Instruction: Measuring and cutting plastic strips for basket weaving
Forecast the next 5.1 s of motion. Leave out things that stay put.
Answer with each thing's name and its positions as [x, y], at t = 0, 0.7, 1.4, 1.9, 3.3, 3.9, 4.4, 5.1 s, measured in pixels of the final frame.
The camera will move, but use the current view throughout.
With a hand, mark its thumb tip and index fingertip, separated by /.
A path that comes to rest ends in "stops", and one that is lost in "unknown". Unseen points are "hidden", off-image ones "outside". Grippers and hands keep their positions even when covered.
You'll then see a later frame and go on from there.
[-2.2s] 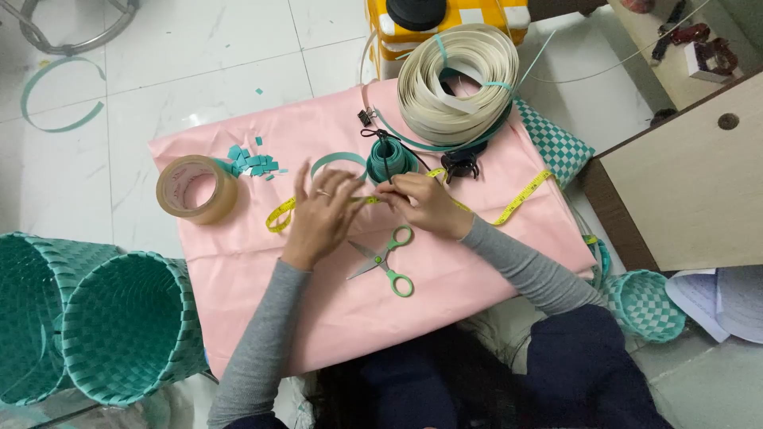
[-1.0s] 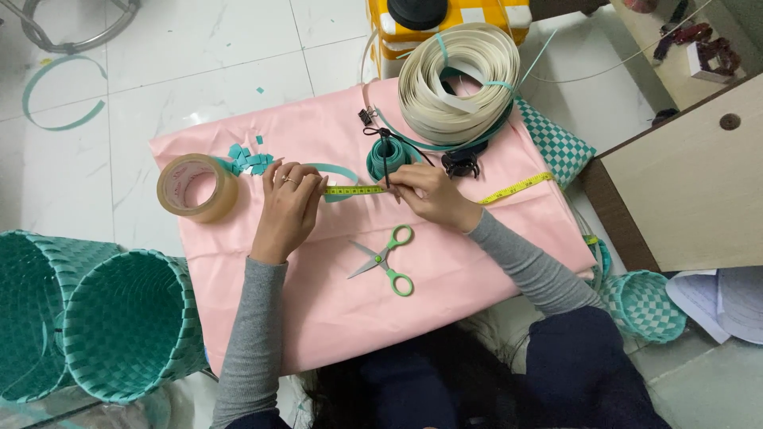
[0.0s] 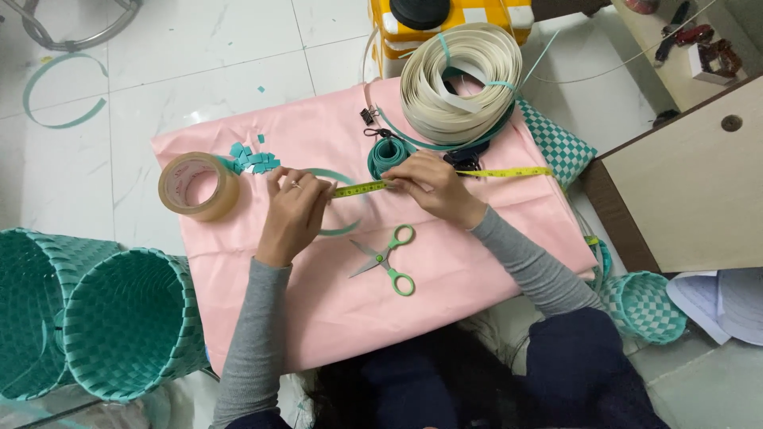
green-handled scissors: [385, 259] [385, 259] [385, 259] [385, 259] [400, 266] [404, 266] [410, 248] [373, 216]
yellow measuring tape: [364, 188] [365, 189] [369, 198] [367, 195] [381, 188] [382, 187] [381, 183] [378, 180]
short curled teal strip: [334, 175] [333, 169] [337, 158] [340, 166] stops
left hand: [333, 186]/[330, 190] [332, 182]/[331, 191] [355, 199]/[353, 201] [342, 195]/[343, 200] [356, 190]/[361, 194] [354, 189]/[360, 193] [349, 186]/[357, 191] [345, 186]/[353, 192]
right hand: [392, 179]/[385, 176] [389, 183]/[385, 180] [382, 190]/[375, 189] [383, 189]/[379, 187] [416, 271]/[409, 246] [427, 263]/[411, 247] [413, 269]/[406, 246] [368, 242]/[363, 219]

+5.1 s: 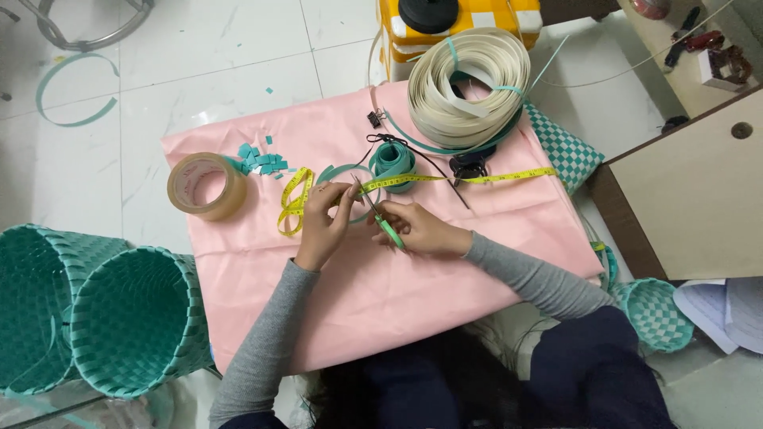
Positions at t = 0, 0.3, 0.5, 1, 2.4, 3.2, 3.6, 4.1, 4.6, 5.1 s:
yellow measuring tape: [384, 182] [385, 183] [384, 184] [385, 184] [387, 169] [386, 200] stops
left hand: [351, 188]/[359, 194] [355, 189]/[361, 193] [354, 190]/[360, 194] [353, 191]/[359, 194] [336, 185]/[351, 179] [352, 190]/[359, 194] [353, 194]/[362, 200] [356, 198]/[363, 204] [354, 198]/[363, 201] [325, 177]/[334, 161]
right hand: [374, 244]/[369, 221] [375, 243]/[371, 220] [374, 242]/[373, 220] [375, 241]/[371, 221] [374, 242]/[373, 226] [375, 242]/[375, 224] [374, 242]/[374, 221] [373, 243]/[376, 225] [373, 244]/[375, 223] [380, 233]/[380, 206]

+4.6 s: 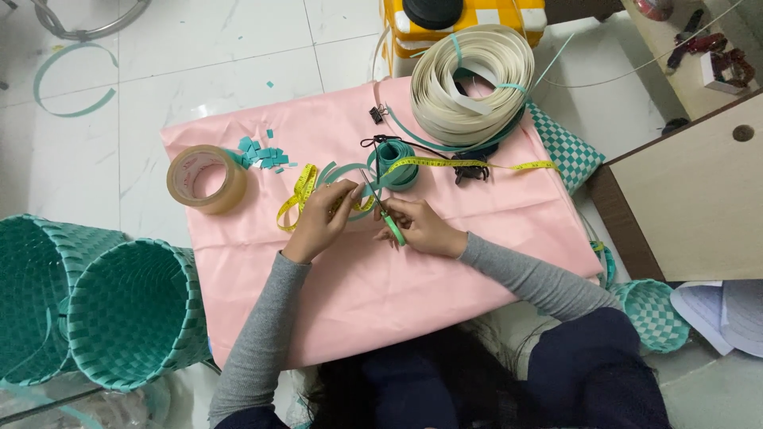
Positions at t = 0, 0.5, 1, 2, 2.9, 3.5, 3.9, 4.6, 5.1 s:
green-handled scissors: [385, 214] [392, 205] [379, 222] [373, 229] [370, 228] [365, 219] [364, 217] [377, 212] [378, 216]
short curled teal strip: [347, 168] [352, 172] [334, 141] [63, 288] [155, 236] [155, 236] [155, 236] [205, 239] [100, 124]
left hand: [355, 194]/[363, 197] [326, 171]/[335, 155] [294, 171]/[290, 153] [120, 239]/[68, 258] [164, 176]/[150, 178] [203, 231]/[201, 229] [219, 202]/[211, 198] [232, 221]/[224, 218] [30, 146]/[4, 130]
right hand: [373, 241]/[375, 220] [380, 230]/[381, 203] [378, 251]/[375, 218] [381, 251]/[368, 223] [372, 257]/[365, 224] [358, 245]/[350, 215] [356, 242]/[351, 213] [369, 233]/[366, 208] [373, 234]/[365, 212]

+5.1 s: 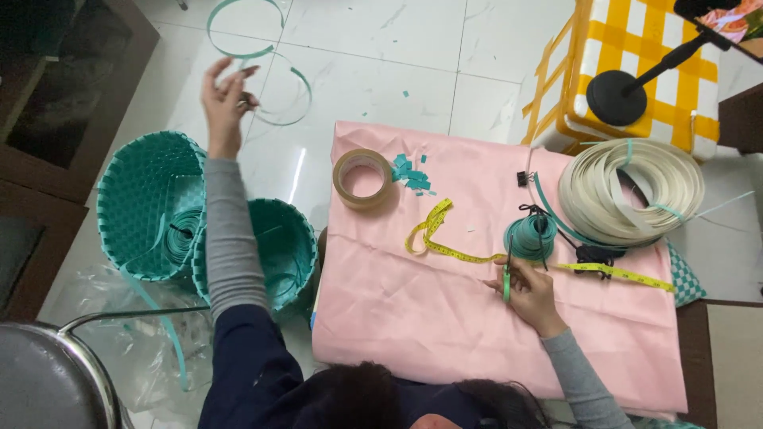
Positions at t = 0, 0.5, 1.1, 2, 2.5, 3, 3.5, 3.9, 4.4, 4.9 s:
green-handled scissors: [507, 269] [504, 281] [438, 167] [326, 214] [397, 288] [411, 321] [417, 328] [415, 331] [414, 332] [432, 304]
short curled teal strip: [304, 83] [289, 136] [351, 187] [260, 263] [260, 263] [260, 263] [260, 263] [260, 263] [260, 263] hidden
long teal strip: [165, 322] [165, 322] [165, 322] [165, 322] [165, 322] [165, 322] [164, 347] [151, 419] [234, 326] [342, 252]
left hand: [241, 79]/[227, 57] [231, 131]/[219, 110] [285, 216]/[293, 200] [231, 276]/[208, 264] [261, 305]/[245, 286] [169, 365]/[158, 365] [193, 375]/[175, 378] [182, 416]/[187, 418] [248, 368]/[250, 366] [361, 246]/[363, 242]
right hand: [493, 282]/[496, 261] [476, 287]/[491, 262] [409, 182]/[422, 157] [306, 246]/[309, 210] [381, 319]/[375, 288] [389, 351]/[383, 324] [396, 359]/[391, 329] [394, 359]/[388, 328] [394, 360]/[390, 327] [458, 320]/[432, 270]

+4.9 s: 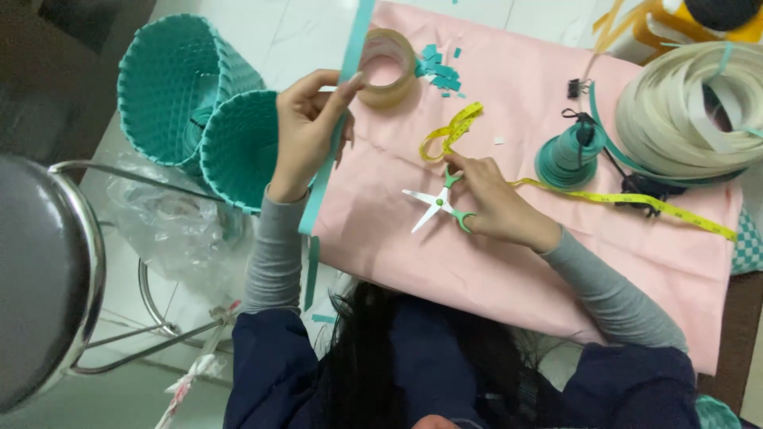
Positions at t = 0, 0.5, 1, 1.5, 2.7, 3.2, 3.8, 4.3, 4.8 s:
yellow measuring tape: [531, 181] [531, 181] [531, 181] [531, 181] [531, 181] [538, 178] [566, 136] [614, 189] [614, 189]
long teal strip: [340, 107] [483, 150] [560, 158] [453, 189] [591, 239] [647, 245] [629, 232] [616, 245] [610, 251]
left hand: [356, 87]/[361, 88] [465, 170]/[466, 161] [479, 207]/[490, 183] [382, 129]/[420, 110] [441, 189]/[443, 187] [446, 169]/[452, 170] [543, 118]/[543, 142] [523, 98]/[521, 125] [501, 76]/[506, 96]
right hand: [469, 219]/[446, 156] [517, 142]/[484, 111] [577, 118]/[532, 104] [467, 215]/[460, 240] [639, 226]/[645, 209] [468, 146]/[475, 142] [606, 152]/[605, 145] [474, 208]/[472, 176] [485, 218]/[479, 192]

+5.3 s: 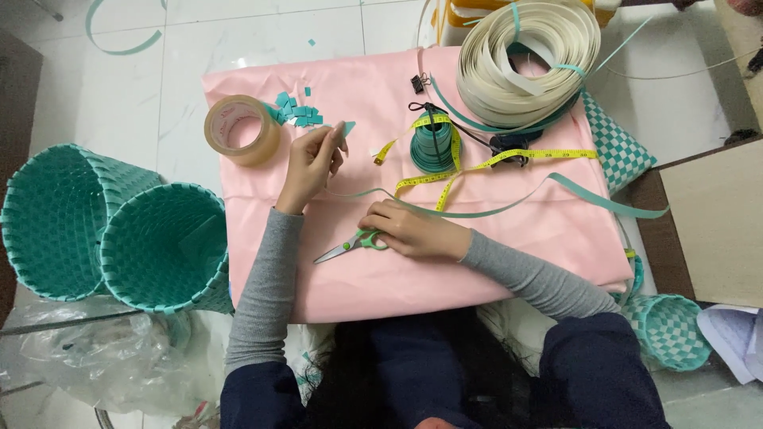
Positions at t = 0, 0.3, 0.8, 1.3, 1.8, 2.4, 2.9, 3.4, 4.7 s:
green-handled scissors: [354, 243] [347, 239] [392, 171] [384, 188] stops
long teal strip: [479, 214] [476, 209] [496, 215] stops
left hand: [337, 128]/[346, 147] [324, 121]/[336, 147] [337, 126]/[339, 150] [352, 142]/[352, 163] [351, 141]/[353, 164] [354, 141]/[354, 162] [346, 139]/[351, 163] [349, 144]/[352, 168] [352, 149]/[356, 167]
right hand: [381, 237]/[360, 227] [368, 231]/[346, 214] [386, 189]/[385, 159] [372, 208]/[375, 182] [374, 206]/[375, 183] [375, 207]/[375, 185] [374, 208]/[375, 191] [371, 207]/[372, 188] [372, 207]/[377, 194]

